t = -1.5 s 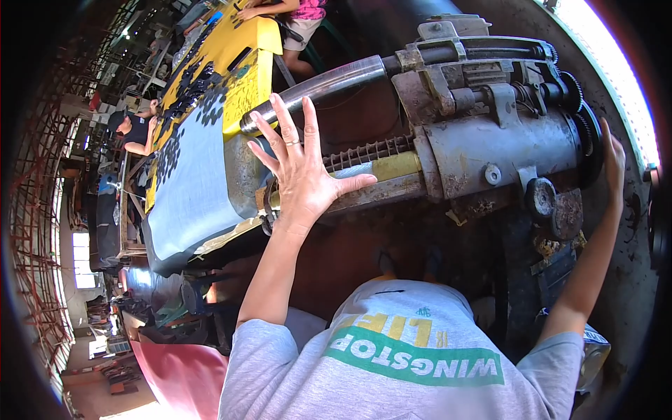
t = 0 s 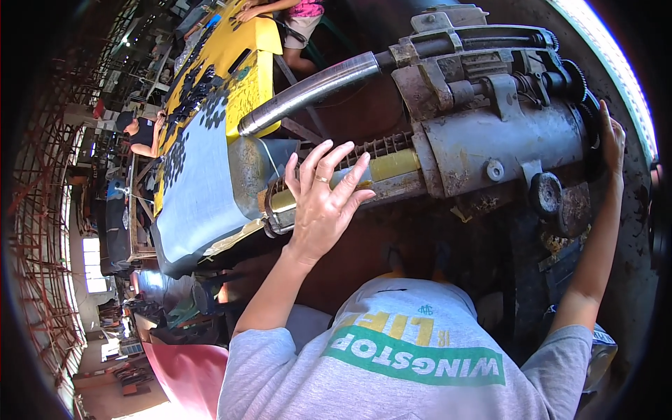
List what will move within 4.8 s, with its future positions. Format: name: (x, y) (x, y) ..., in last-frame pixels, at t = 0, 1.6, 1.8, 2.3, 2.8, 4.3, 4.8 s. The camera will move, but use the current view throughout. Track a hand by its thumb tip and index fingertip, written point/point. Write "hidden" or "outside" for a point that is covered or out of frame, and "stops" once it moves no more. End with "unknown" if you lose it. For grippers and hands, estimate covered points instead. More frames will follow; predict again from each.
left hand: (368, 197)/(370, 160) (366, 194)/(363, 193) (363, 189)/(359, 178) (358, 183)/(353, 162) (359, 187)/(352, 172) (362, 192)/(368, 177) (361, 203)/(363, 175)
right hand: (604, 109)/(599, 103) (602, 112)/(598, 111) (596, 99)/(591, 102) (603, 174)/(598, 166) (595, 98)/(591, 89) (600, 135)/(601, 116) (601, 179)/(594, 167)

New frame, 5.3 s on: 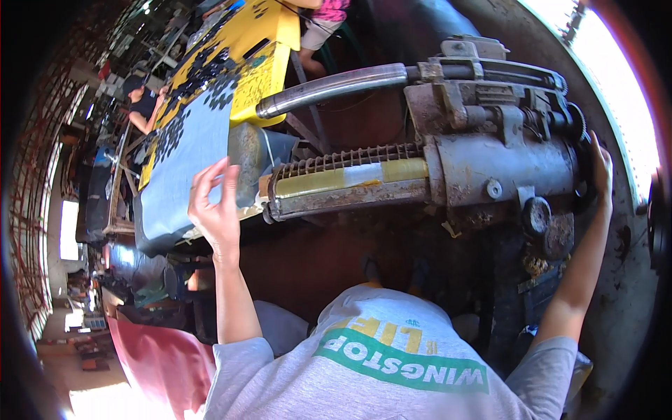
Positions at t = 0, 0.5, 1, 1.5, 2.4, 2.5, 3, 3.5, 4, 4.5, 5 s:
left hand: (230, 170)/(225, 160) (268, 260)/(278, 268) (307, 252)/(299, 254) (310, 255)/(309, 256) (305, 262)/(305, 263) (306, 258)/(306, 260) (305, 266)/(306, 267) (309, 254)/(310, 255) (309, 261)/(310, 262) (312, 260)/(313, 261) (313, 266)/(314, 266)
right hand: (592, 137)/(585, 140) (592, 217)/(594, 212) (592, 130)/(591, 149) (595, 209)/(599, 200) (604, 191)/(594, 182) (594, 210)/(589, 200) (591, 130)/(594, 156) (597, 206)/(586, 201) (588, 128)/(589, 155) (583, 224)/(587, 213) (590, 130)/(584, 150)

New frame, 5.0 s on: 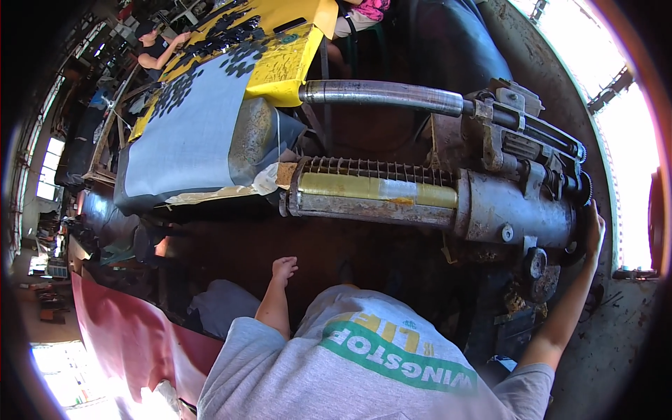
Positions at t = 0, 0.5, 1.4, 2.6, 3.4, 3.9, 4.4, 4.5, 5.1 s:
right hand: (593, 198)/(582, 213) (570, 269)/(561, 262) (582, 259)/(578, 252) (569, 276)/(558, 264) (582, 257)/(581, 247) (599, 206)/(589, 215) (577, 243)/(583, 236) (580, 265)/(579, 255) (596, 203)/(588, 200)

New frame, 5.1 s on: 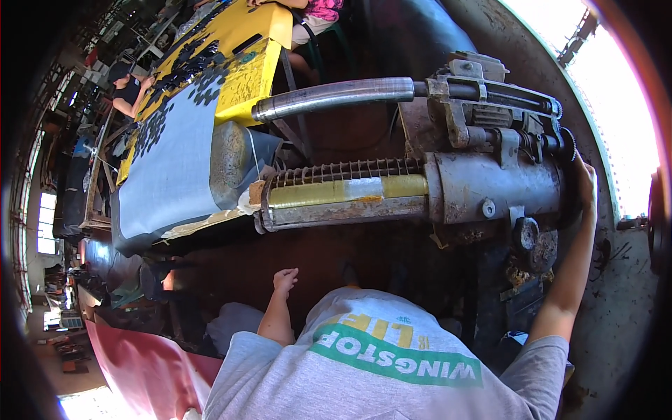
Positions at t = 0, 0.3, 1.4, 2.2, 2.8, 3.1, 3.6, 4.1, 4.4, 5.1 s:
left hand: (297, 269)/(296, 271) (297, 267)/(296, 268) (223, 237)/(225, 236) (373, 211)/(383, 192) (368, 212)/(376, 182) (373, 212)/(380, 193) (377, 207)/(369, 193) (375, 202)/(371, 196) (369, 205)/(371, 205) (359, 194)/(359, 161)
right hand: (581, 154)/(572, 154) (579, 193)/(578, 186) (581, 204)/(574, 198) (578, 163)/(570, 159) (583, 217)/(568, 210) (569, 147)/(567, 165) (563, 223)/(558, 214) (577, 156)/(572, 158) (579, 168)/(577, 161) (578, 162)/(575, 163)

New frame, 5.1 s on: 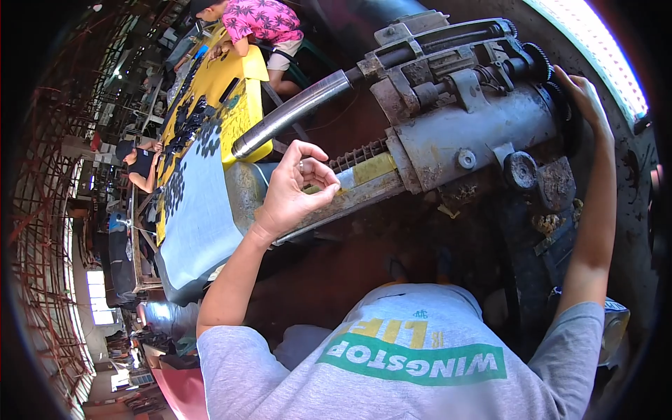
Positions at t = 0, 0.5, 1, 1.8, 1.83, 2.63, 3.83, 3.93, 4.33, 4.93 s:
left hand: (336, 189)/(324, 161) (337, 191)/(332, 169) (341, 192)/(349, 176) (342, 198)/(338, 190) (341, 199)/(337, 192) (332, 193)/(334, 186) (332, 196)/(321, 197) (338, 191)/(327, 196) (334, 190)/(327, 198) (337, 191)/(330, 200)
right hand: (564, 76)/(565, 80) (582, 132)/(582, 120) (582, 104)/(576, 101) (572, 95)/(567, 78) (572, 96)/(567, 79) (587, 150)/(572, 139) (594, 129)/(578, 128) (584, 89)/(572, 88) (572, 82)/(564, 85) (592, 93)/(576, 107)

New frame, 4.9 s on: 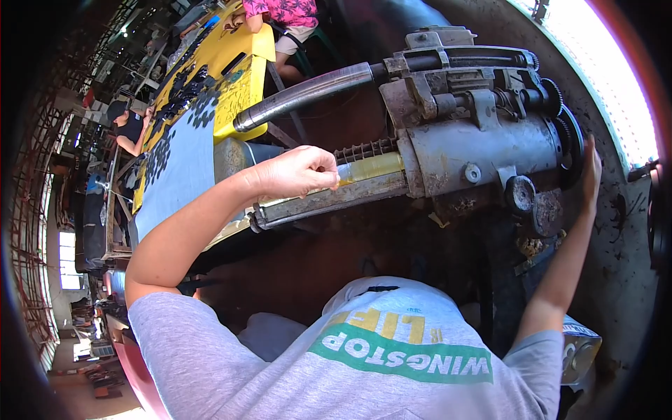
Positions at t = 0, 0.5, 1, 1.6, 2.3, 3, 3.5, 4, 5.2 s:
left hand: (343, 180)/(332, 188) (344, 175)/(333, 183) (346, 178)/(336, 182) (343, 172)/(329, 168) (343, 179)/(331, 179) (346, 178)/(343, 181) (347, 166)/(345, 172) (347, 166)/(342, 174) (337, 187)/(337, 177)
right hand: (598, 138)/(579, 147) (584, 147)/(576, 142) (583, 124)/(574, 136) (580, 176)/(579, 166) (578, 117)/(567, 130) (590, 112)/(578, 130) (584, 164)/(584, 152) (584, 129)/(575, 134) (567, 113)/(563, 121)

